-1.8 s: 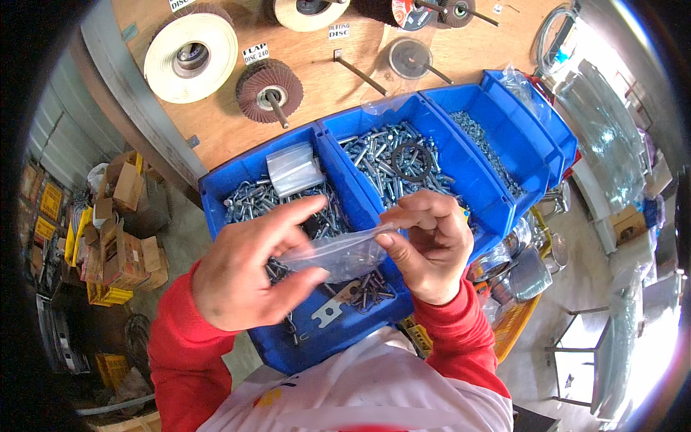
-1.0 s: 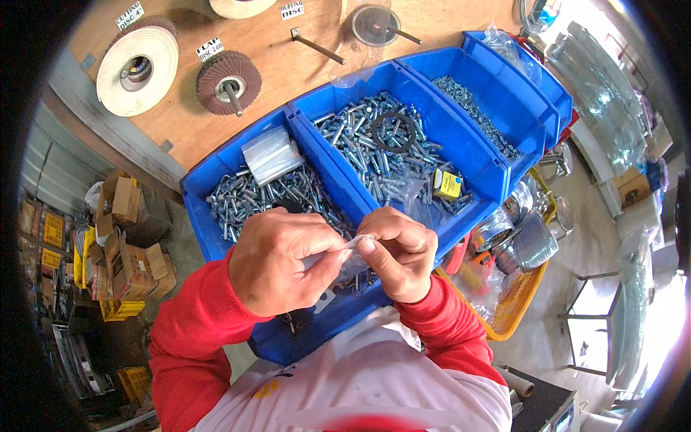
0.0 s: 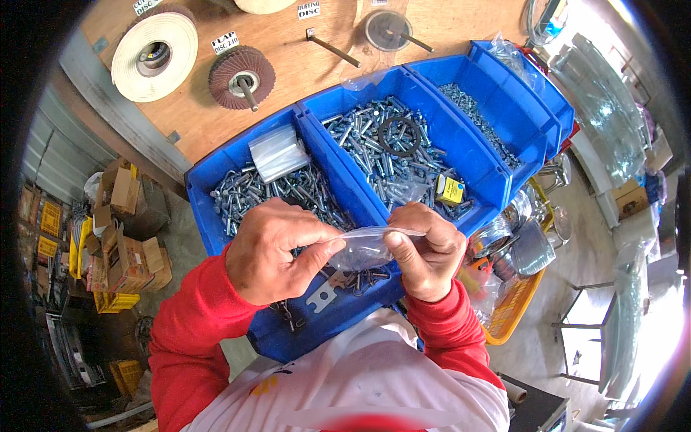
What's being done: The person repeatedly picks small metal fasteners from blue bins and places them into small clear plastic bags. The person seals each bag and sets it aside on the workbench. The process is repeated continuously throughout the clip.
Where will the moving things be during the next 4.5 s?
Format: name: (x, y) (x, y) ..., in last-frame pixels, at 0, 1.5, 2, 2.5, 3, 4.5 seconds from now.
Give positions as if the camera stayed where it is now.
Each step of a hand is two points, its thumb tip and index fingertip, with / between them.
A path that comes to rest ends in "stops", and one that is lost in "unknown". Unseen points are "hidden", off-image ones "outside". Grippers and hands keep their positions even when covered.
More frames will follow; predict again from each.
small clear zip bag: hidden hidden (309, 218) (296, 263) (293, 262) (296, 191)
small clear zip bag: hidden hidden hidden (371, 210) (401, 201) (401, 201)
left hand: (344, 247)/(339, 243) (284, 180)/(274, 179) (296, 183)/(284, 210) (273, 294)/(288, 292) (289, 290)/(288, 299) (268, 210)/(281, 197)
right hand: (385, 232)/(392, 233) (505, 124)/(500, 123) (356, 264)/(389, 195) (355, 223)/(354, 232) (352, 237)/(376, 212) (287, 293)/(300, 288)

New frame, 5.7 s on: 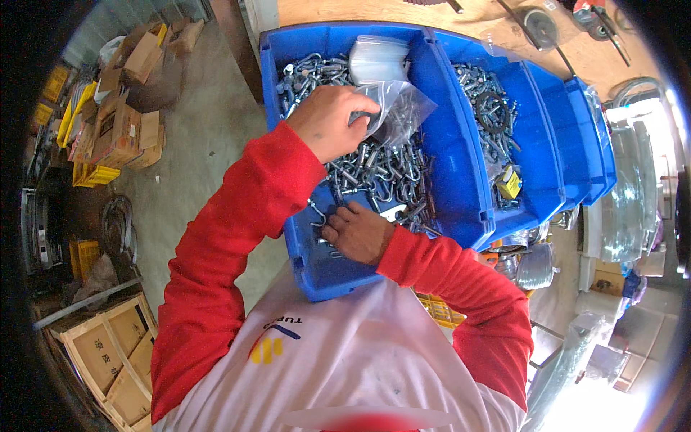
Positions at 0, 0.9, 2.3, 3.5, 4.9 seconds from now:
small clear zip bag: (397, 111) (404, 209) (414, 233) (401, 202) (421, 193)
left hand: (365, 119)/(374, 109) (399, 230)/(382, 196) (416, 247)/(390, 222) (389, 203)/(382, 200) (415, 210)/(417, 190)
right hand: (336, 242)/(331, 234) (432, 219)/(426, 195) (433, 241)/(424, 209) (413, 234)/(431, 231) (492, 191)/(493, 176)

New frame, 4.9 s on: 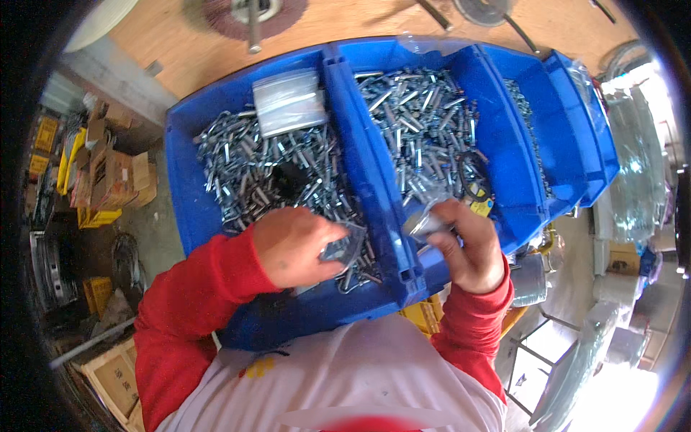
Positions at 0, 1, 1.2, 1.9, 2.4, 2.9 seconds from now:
small clear zip bag: (343, 246) (325, 257) (334, 265) (291, 247) (289, 245) (296, 248)
left hand: (335, 266)/(340, 243) (305, 257)/(315, 247) (309, 270)/(326, 259) (272, 237)/(287, 223) (277, 230)/(293, 218) (280, 233)/(295, 217)
right hand: (428, 236)/(426, 218) (381, 266)/(382, 252) (570, 190)/(570, 187) (508, 187)/(508, 180) (561, 200)/(555, 182) (536, 165)/(533, 170)

